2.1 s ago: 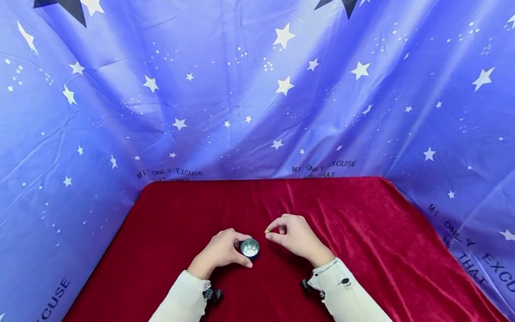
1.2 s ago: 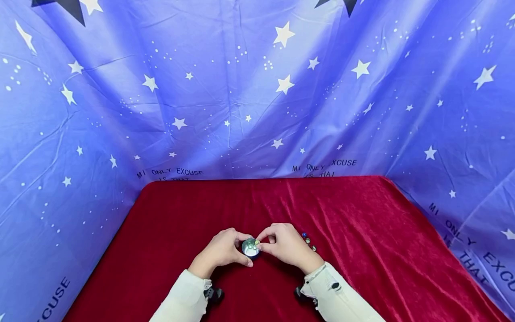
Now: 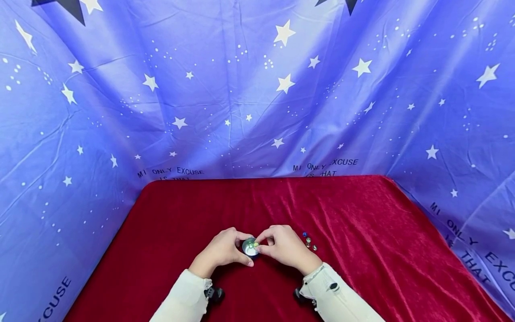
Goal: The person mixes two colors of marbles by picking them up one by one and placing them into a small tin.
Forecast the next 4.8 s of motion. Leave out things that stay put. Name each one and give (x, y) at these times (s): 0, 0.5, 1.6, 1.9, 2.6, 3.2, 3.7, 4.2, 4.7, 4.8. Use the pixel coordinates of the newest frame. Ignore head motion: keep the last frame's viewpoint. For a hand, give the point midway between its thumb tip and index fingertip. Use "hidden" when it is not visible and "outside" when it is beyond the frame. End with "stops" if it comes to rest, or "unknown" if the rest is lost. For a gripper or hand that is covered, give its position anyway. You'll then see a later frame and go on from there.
right hand: (263, 249) (264, 248) (276, 239) (282, 238) (293, 235) (303, 234) (309, 236) (315, 240) stops

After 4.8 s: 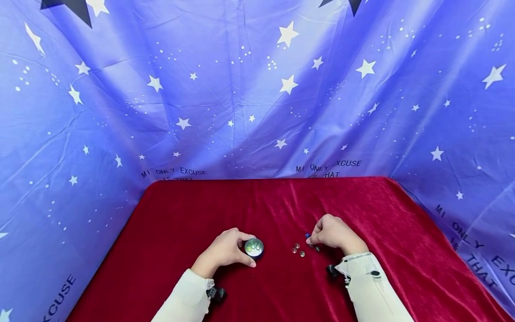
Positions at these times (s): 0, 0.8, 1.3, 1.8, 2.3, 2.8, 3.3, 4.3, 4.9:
clear glass marble: (308, 241) (309, 241) (309, 239) (305, 235) (298, 232) (291, 231) (285, 232) (273, 238) (269, 239)
right hand: (320, 244) (320, 244) (320, 242) (313, 237) (307, 233) (299, 233) (292, 233) (280, 239) (275, 241)

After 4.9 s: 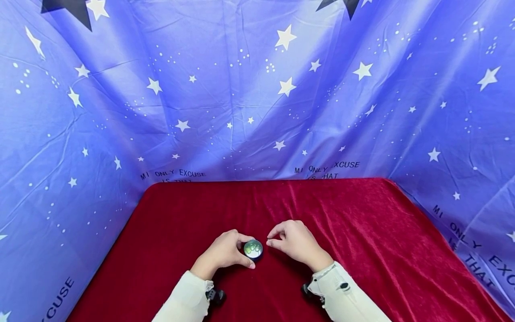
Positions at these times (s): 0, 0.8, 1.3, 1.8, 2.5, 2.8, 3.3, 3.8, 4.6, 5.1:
clear glass marble: (268, 241) (263, 245) (261, 246) (260, 247) (259, 249) (258, 249) (256, 251) hidden hidden hidden
right hand: (274, 242) (268, 245) (266, 247) (265, 249) (264, 250) (264, 250) (267, 248) (275, 244) (290, 242) (297, 240)

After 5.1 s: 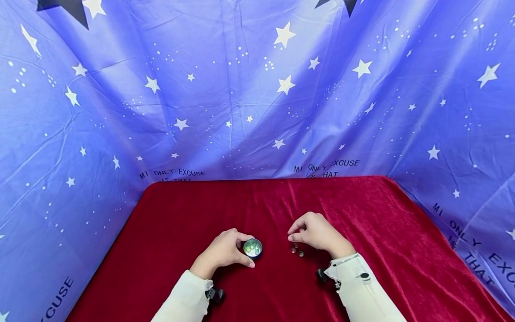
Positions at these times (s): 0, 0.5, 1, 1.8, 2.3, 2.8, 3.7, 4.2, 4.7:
right hand: (297, 239) (302, 238) (307, 236) (311, 236) (313, 238) (313, 238) (312, 234) (310, 232) (308, 232)

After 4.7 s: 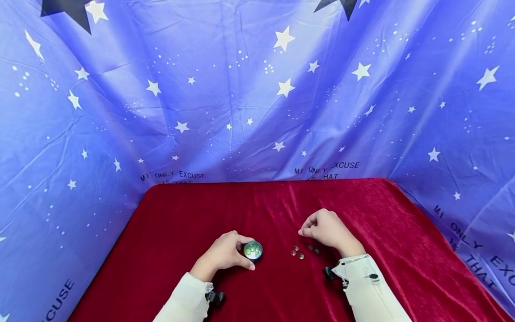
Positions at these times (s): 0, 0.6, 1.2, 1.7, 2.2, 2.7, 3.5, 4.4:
blue marble: (299, 233) (297, 233) (292, 234) (286, 236) (281, 238) (274, 241) (266, 245) (261, 248)
right hand: (308, 234) (306, 234) (300, 235) (293, 236) (288, 239) (281, 241) (272, 246) (266, 249)

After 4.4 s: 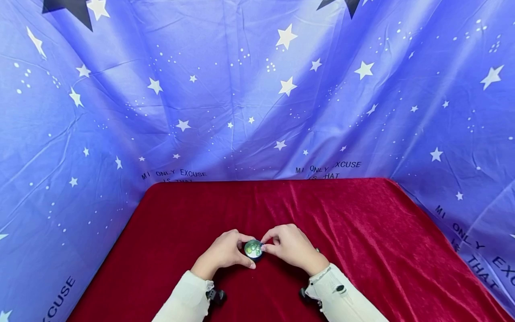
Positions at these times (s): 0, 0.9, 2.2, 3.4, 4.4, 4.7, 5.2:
right hand: (267, 248) (269, 247) (278, 242) (289, 240) (299, 242) (302, 244) (305, 245)

